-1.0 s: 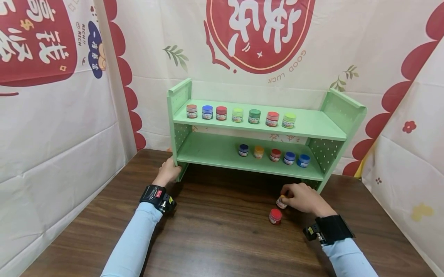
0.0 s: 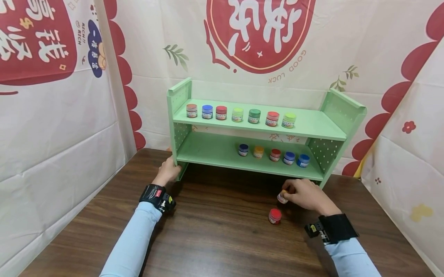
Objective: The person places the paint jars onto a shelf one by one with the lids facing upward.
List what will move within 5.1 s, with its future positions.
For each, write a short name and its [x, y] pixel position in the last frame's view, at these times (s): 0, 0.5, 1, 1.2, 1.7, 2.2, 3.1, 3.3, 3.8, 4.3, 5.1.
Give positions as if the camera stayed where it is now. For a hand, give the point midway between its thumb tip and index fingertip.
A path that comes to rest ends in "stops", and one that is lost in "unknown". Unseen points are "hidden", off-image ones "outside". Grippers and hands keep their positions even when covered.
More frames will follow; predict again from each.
orange-lidded paint jar: [283, 197] [263, 185] [233, 148] stops
red-lidded paint jar: [275, 216] [275, 216] [275, 216] [275, 216] [275, 216] [275, 216] [275, 215] [275, 215] [276, 208] stops
right hand: [289, 191] [268, 180] [237, 148] [235, 148] [234, 147] [245, 151] [281, 210] [281, 211] [281, 206] stops

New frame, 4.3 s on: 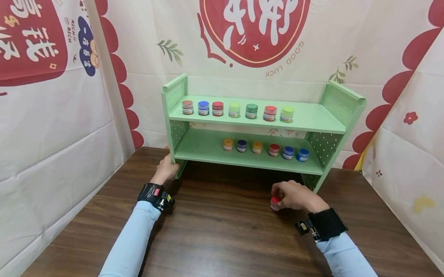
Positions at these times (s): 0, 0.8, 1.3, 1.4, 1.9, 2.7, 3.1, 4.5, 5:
red-lidded paint jar: [275, 203] [275, 203] [274, 200] [274, 200] [275, 199] [273, 195] [264, 191] [214, 145] [211, 145]
right hand: [281, 202] [281, 200] [281, 198] [281, 197] [281, 197] [280, 192] [271, 189] [219, 144] [218, 145]

